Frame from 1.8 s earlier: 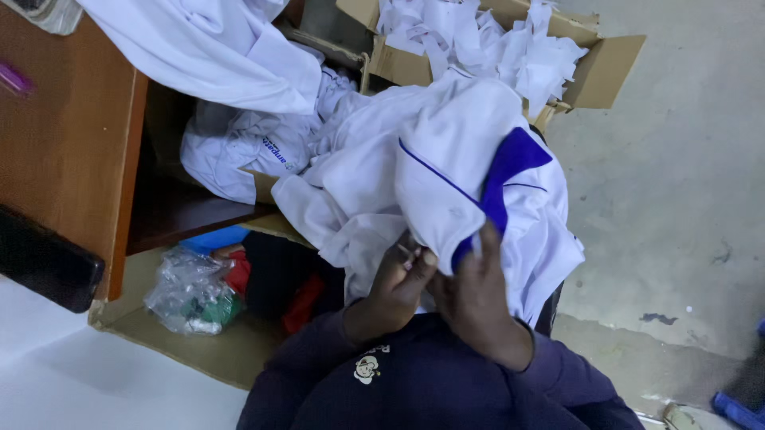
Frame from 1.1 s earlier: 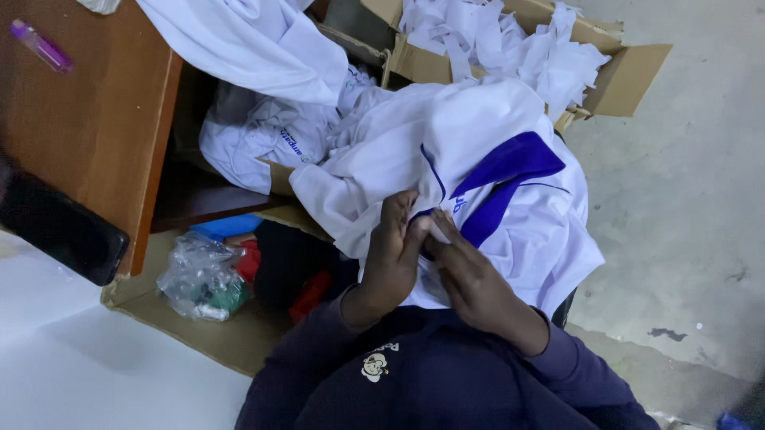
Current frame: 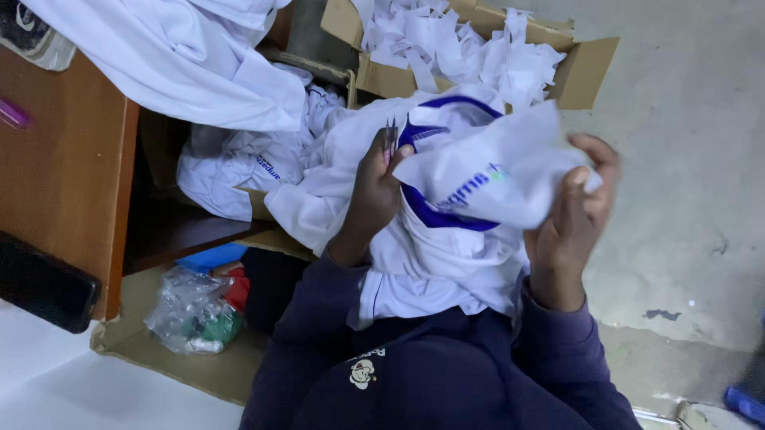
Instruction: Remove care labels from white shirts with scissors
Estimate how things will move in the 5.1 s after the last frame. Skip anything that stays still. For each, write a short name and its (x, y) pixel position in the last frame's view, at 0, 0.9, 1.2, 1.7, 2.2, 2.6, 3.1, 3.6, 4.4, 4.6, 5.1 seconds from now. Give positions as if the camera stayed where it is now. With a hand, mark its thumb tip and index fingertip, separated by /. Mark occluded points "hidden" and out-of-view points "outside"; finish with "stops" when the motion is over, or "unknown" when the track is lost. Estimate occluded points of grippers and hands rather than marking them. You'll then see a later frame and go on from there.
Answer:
large black-handled scissors: hidden hidden hidden hidden outside outside outside outside outside (198, 251) (381, 327)
pink thread snips: (391, 141) hidden hidden hidden hidden hidden (68, 213) (64, 231) stops
white polo shirt with blue collar: (436, 203) (425, 204) (420, 205) (422, 204) (428, 195) (439, 194) (435, 181) (430, 187) (417, 192) (416, 189) (423, 198)
white label backing sheet: (496, 167) (473, 210) (480, 217) (488, 191) (502, 203) (498, 192) (501, 183) (500, 190) (494, 192) (490, 197) (508, 200)
left hand: (409, 148)/(414, 142) (396, 233)/(413, 226) (427, 251)/(442, 224) (488, 310)/(485, 303) (429, 240)/(437, 210) (344, 206)/(346, 184) (90, 218)/(64, 209) outside outside (233, 315)/(230, 271) (366, 372)/(374, 358)
right hand: (595, 184)/(585, 152) (485, 227)/(496, 206) (474, 245)/(481, 211) (507, 236)/(465, 238) (490, 226)/(491, 216) (495, 261)/(466, 224) (517, 249)/(488, 225) (509, 257)/(480, 232) (500, 264)/(474, 236) (486, 250)/(478, 223) (492, 240)/(487, 206)

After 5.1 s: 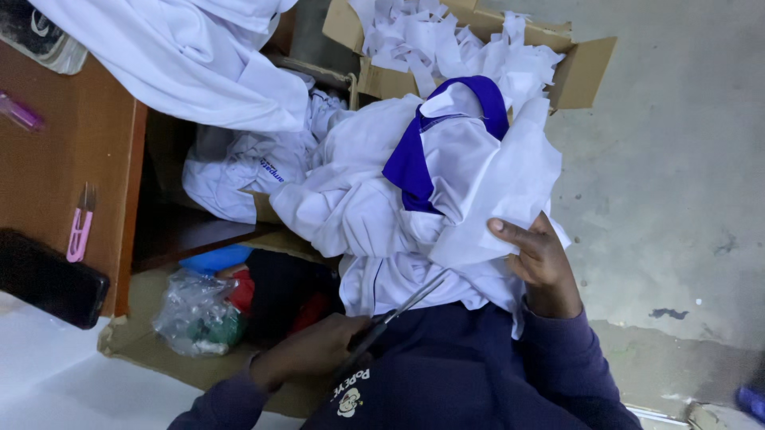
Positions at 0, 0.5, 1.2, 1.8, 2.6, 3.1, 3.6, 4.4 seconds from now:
large black-handled scissors: (385, 320) (400, 301) (405, 289) (422, 274) (432, 253) (403, 247) (393, 252) (492, 126)
white polo shirt with blue collar: (424, 191) (422, 186) (416, 182) (411, 188) (413, 185) (412, 184) (413, 188) (443, 191)
white label backing sheet: (508, 191) (504, 199) (504, 193) (503, 212) (492, 230) (500, 217) (496, 235) hidden
left hand: (371, 364)/(378, 350) (387, 355)/(387, 335) (395, 335)/(389, 323) (416, 326)/(413, 312) (429, 302)/(421, 295) (378, 281)/(357, 279) (353, 264)/(340, 261) (462, 172)/(463, 144)
right hand: (494, 230)/(488, 198) (484, 239)/(476, 222) (476, 248)/(472, 212) (458, 266)/(459, 230) (452, 277)/(453, 243) (499, 249)/(500, 212) (489, 221)/(467, 250) (431, 225)/(422, 221)

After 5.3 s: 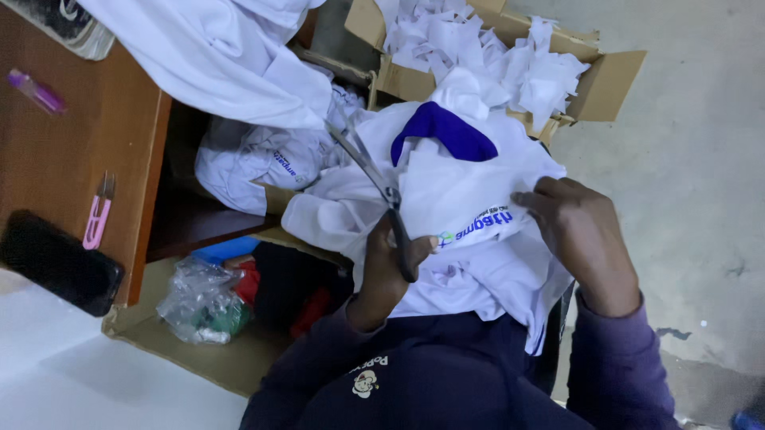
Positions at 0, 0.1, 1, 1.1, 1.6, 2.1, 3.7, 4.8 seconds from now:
large black-handled scissors: (392, 198) (403, 199) (420, 257) (425, 281) (430, 275) (436, 271) (423, 300) (424, 280)
white polo shirt with blue collar: (448, 197) (451, 201) (440, 185) (442, 186) (443, 191) (435, 185) (438, 199) (431, 201)
white label backing sheet: hidden hidden (530, 207) (536, 210) (523, 232) (520, 240) (527, 277) (475, 301)
left hand: (440, 245)/(426, 217) (441, 243)/(426, 223) (420, 307)/(410, 296) (417, 325)/(407, 316) (422, 318)/(412, 305) (419, 306)/(406, 301) (391, 337)/(384, 326) (387, 323)/(386, 307)
right hand: (530, 214)/(517, 207) (516, 211)/(505, 210) (508, 220)/(490, 248) (510, 225)/(501, 243) (481, 257)/(477, 272) (476, 271)/(474, 276) (480, 325)/(472, 309) (447, 296)/(444, 298)

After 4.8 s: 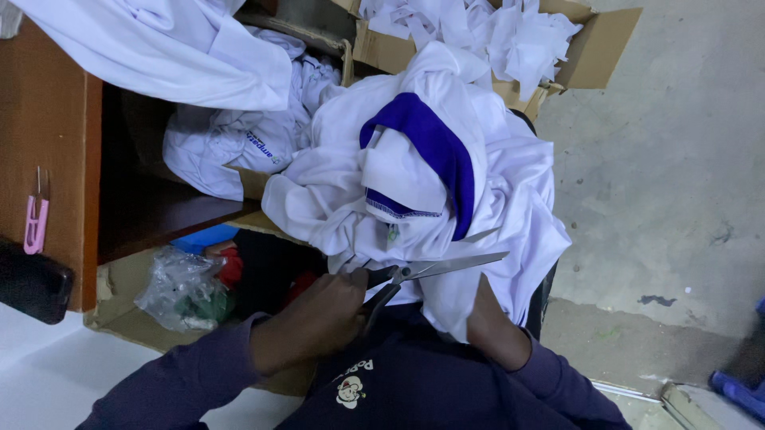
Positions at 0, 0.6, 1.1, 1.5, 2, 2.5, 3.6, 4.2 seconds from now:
large black-handled scissors: (404, 272) (393, 259) (397, 280) (400, 273) (476, 156) (52, 349) (282, 176) (362, 192)
white polo shirt with blue collar: (412, 185) (410, 184) (414, 185) (417, 183) (421, 152) (249, 224) (264, 241) (264, 241)
white label backing sheet: (460, 287) (451, 313) (430, 312) (422, 308) (413, 313) (413, 311) (510, 41) (519, 21)
left hand: (366, 318)/(365, 301) (340, 264)/(334, 249) (376, 323)/(365, 307) (366, 316)/(361, 315) (470, 188)/(446, 155) (146, 329)/(118, 306) (307, 219)/(302, 219) (382, 243)/(376, 235)
right hand: (432, 283)/(429, 284) (475, 320)/(433, 275) (450, 288)/(448, 291) (448, 286)/(428, 276) (457, 264)/(450, 268) (456, 262)/(442, 261) (516, 67)/(525, 57) (490, 164)/(500, 154)

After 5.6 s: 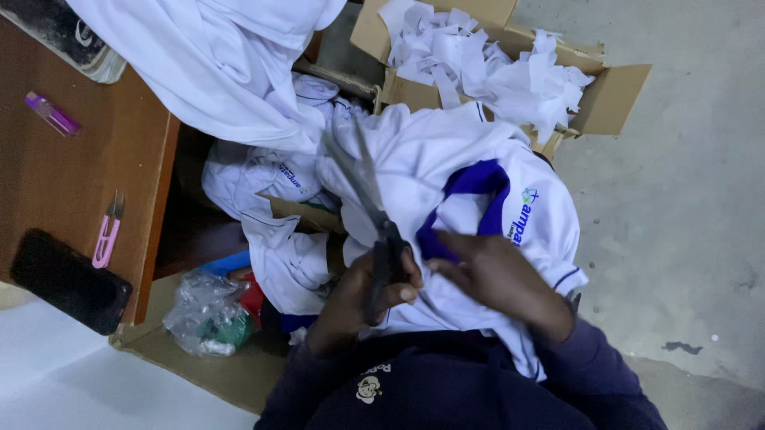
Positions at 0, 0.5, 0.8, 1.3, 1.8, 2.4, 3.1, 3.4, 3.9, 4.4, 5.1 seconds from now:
large black-handled scissors: (382, 223) (350, 219) (377, 231) (320, 182) (379, 175) (364, 216) (474, 176) (541, 213) (457, 296) (433, 317) (459, 280)
white polo shirt with blue collar: (466, 227) (459, 236) (467, 234) (460, 231) (464, 229) (453, 228) (461, 223) (458, 214) (460, 216) (456, 217) (450, 216)
white label backing sheet: hidden hidden hidden hidden (480, 183) (511, 198) (524, 206) (533, 175) (538, 214) (535, 214) (526, 229)
left hand: (418, 296)/(411, 279) (406, 276)/(394, 264) (428, 326)/(422, 297) (375, 242)/(367, 223) (445, 235)/(439, 216) (442, 236)/(422, 227) (487, 229)/(470, 219) (525, 262)/(507, 242) (449, 348)/(438, 346) (424, 362)/(420, 356) (458, 338)/(448, 335)
right hand: (443, 274)/(449, 241) (438, 295)/(435, 303) (430, 259)/(439, 250) (467, 253)/(463, 257) (510, 189)/(523, 221) (532, 212)/(525, 193) (540, 219)/(581, 177) (517, 239)/(500, 222) (545, 224)/(525, 225) (543, 231)/(524, 208) (506, 263)/(489, 272)

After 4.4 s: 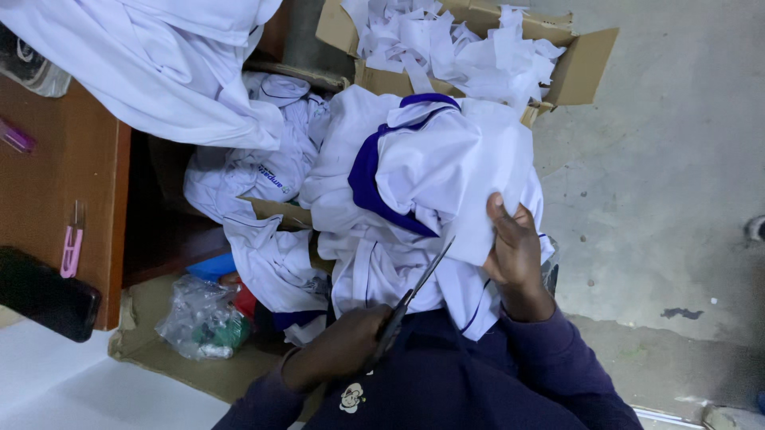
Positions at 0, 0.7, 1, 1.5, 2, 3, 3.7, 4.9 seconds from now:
large black-handled scissors: (406, 299) (425, 259) (425, 238) (418, 228) (380, 247) (383, 277) (390, 268) (363, 182)
white label backing sheet: (490, 185) (483, 201) (470, 218) (467, 237) (473, 234) (452, 253) (446, 250) (456, 231)
left hand: (398, 343)/(396, 337) (427, 316)/(418, 314) (434, 283)/(419, 292) (424, 269)/(412, 275) (338, 260)/(319, 270) (358, 316)/(352, 298) (354, 309)/(354, 294) (388, 227)/(372, 211)
right hand: (497, 201)/(481, 180) (466, 237)/(453, 247) (447, 238)/(441, 258) (453, 252)/(446, 263) (476, 213)/(450, 214) (439, 278)/(442, 273) (436, 267)/(428, 254) (442, 262)/(430, 253)

